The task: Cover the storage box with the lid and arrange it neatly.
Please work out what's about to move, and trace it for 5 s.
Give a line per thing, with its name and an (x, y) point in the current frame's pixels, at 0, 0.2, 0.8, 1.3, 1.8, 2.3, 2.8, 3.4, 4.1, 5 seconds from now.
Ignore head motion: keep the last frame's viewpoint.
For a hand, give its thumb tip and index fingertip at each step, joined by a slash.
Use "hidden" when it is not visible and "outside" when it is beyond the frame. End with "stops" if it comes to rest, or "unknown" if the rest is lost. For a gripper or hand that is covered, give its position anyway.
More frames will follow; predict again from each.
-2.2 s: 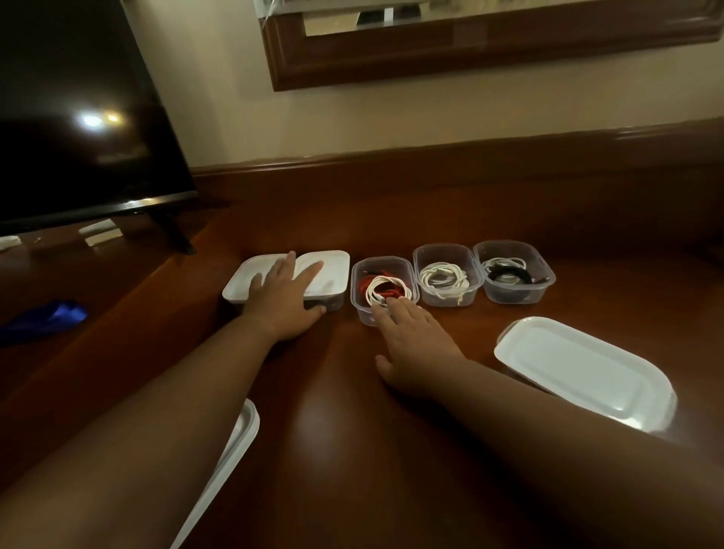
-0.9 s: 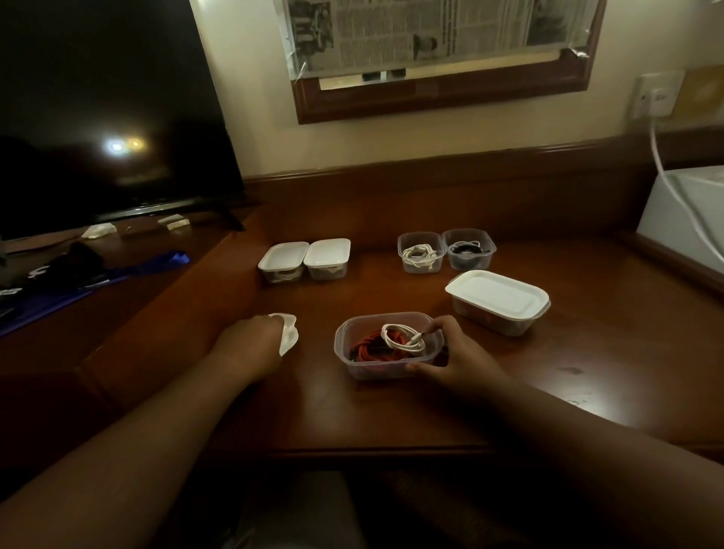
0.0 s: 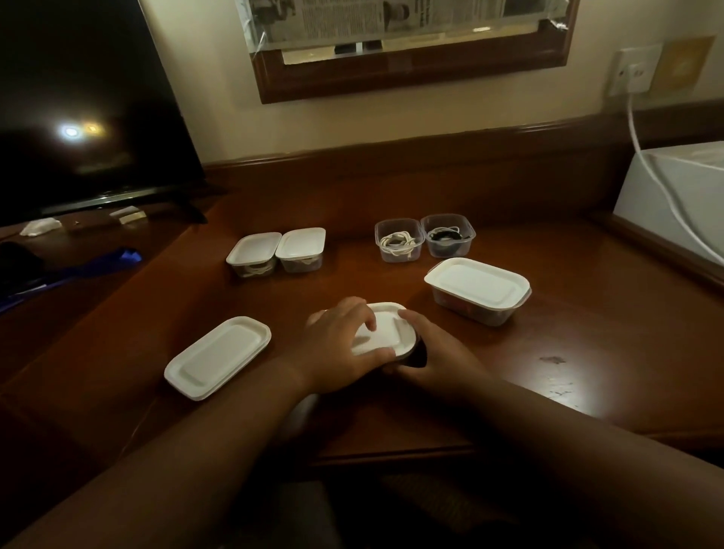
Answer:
clear box with red and white cables: (379, 359) (382, 362) (374, 359) (372, 352) (360, 296) (355, 258) stops
clear box with white cables: (399, 240) (399, 240) (399, 240) (399, 240) (399, 240) (398, 236) (403, 258) (372, 340) (370, 343) (389, 358)
white plastic lid: (364, 332) (364, 333) (360, 329) (361, 325) (353, 272) (351, 240) stops
white plastic lid: (217, 357) (217, 357) (217, 357) (217, 357) (217, 357) (217, 357) (217, 357) (230, 349) (233, 342) (371, 325)
left hand: (391, 349)/(379, 328) (396, 352)/(373, 301) (391, 342)/(365, 298) (358, 371)/(373, 331) (370, 297)/(361, 274) (360, 258)/(360, 238) (338, 292)/(334, 272) (242, 363)/(250, 345) (243, 362)/(247, 343) (384, 355)/(391, 346)
right hand: (386, 365)/(396, 306) (387, 358)/(394, 310) (398, 332)/(394, 303) (399, 309)/(373, 282) (416, 274)/(432, 268) (388, 273)/(391, 242) (393, 304)/(393, 268) (391, 366)/(405, 314) (388, 369)/(402, 308) (391, 364)/(401, 299)

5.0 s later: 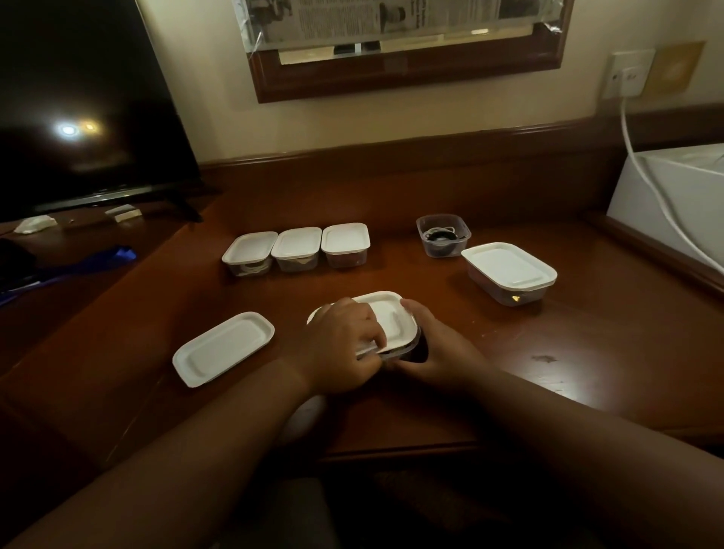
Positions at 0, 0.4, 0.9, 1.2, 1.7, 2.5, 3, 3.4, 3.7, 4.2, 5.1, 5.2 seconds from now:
clear box with white cables: (382, 357) (380, 362) (379, 361) (377, 362) (389, 360) (407, 281) (399, 252) (399, 247) (393, 252) stops
clear box with black and white cables: (443, 235) (443, 235) (443, 235) (443, 235) (443, 235) (443, 235) (440, 232) (445, 241) (432, 266) (360, 338) (379, 357) (379, 359)
white plastic lid: (364, 324) (366, 328) (366, 329) (363, 330) (375, 330) (402, 258) (394, 234) stops
white plastic lid: (223, 349) (223, 349) (223, 349) (223, 349) (223, 349) (223, 349) (223, 349) (223, 349) (223, 349) (238, 339) (361, 330) (362, 332)
left hand: (377, 353)/(384, 345) (390, 343)/(366, 294) (396, 347)/(366, 299) (397, 347)/(366, 300) (393, 387)/(400, 319) (420, 283)/(410, 255) (413, 252)/(400, 232) (410, 252)/(402, 227) (344, 294)/(336, 289) (246, 354)/(254, 341) (377, 354)/(385, 348) (379, 360)/(387, 354)
right hand: (384, 362)/(394, 298) (386, 360)/(396, 298) (383, 361)/(396, 298) (379, 363)/(396, 303) (406, 353)/(398, 293) (456, 283)/(454, 253) (443, 258)/(442, 233) (434, 271)/(433, 248) (418, 306)/(411, 278) (383, 370)/(390, 313) (382, 365)/(400, 297) (382, 364)/(399, 297)

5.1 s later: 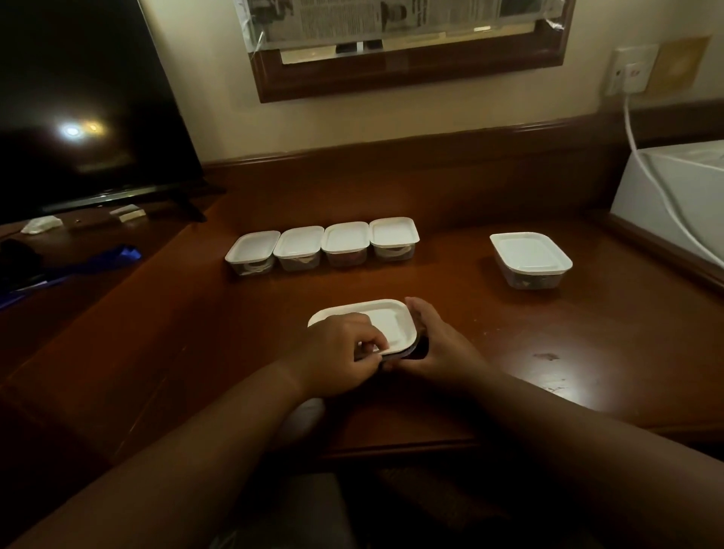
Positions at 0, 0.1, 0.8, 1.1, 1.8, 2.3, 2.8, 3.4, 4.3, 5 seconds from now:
clear box with black and white cables: (381, 355) (381, 357) (385, 360) (384, 361) (383, 355) (367, 361) (341, 335) (316, 327) (259, 246) (247, 242)
white plastic lid: (363, 328) (364, 330) (368, 329) (367, 329) (380, 321) (363, 327) (334, 306) (308, 298) (250, 229) (244, 223)
larger clear box with white lid: (531, 259) (531, 259) (531, 259) (531, 259) (531, 259) (531, 259) (519, 263) (416, 296) (323, 282) (305, 248)
left hand: (379, 352)/(387, 346) (381, 358)/(389, 352) (396, 348)/(375, 300) (399, 350)/(376, 300) (358, 346)/(370, 312) (390, 371)/(391, 317) (365, 340)/(356, 296) (335, 331)/(332, 287) (265, 247)/(265, 227) (292, 295)/(279, 279)
right hand: (384, 363)/(402, 296) (384, 361)/(401, 295) (381, 361)/(402, 299) (379, 362)/(403, 300) (387, 388)/(398, 332) (433, 328)/(426, 288) (475, 315)/(479, 287) (396, 332)/(391, 284) (319, 310)/(300, 285) (308, 277)/(287, 250)

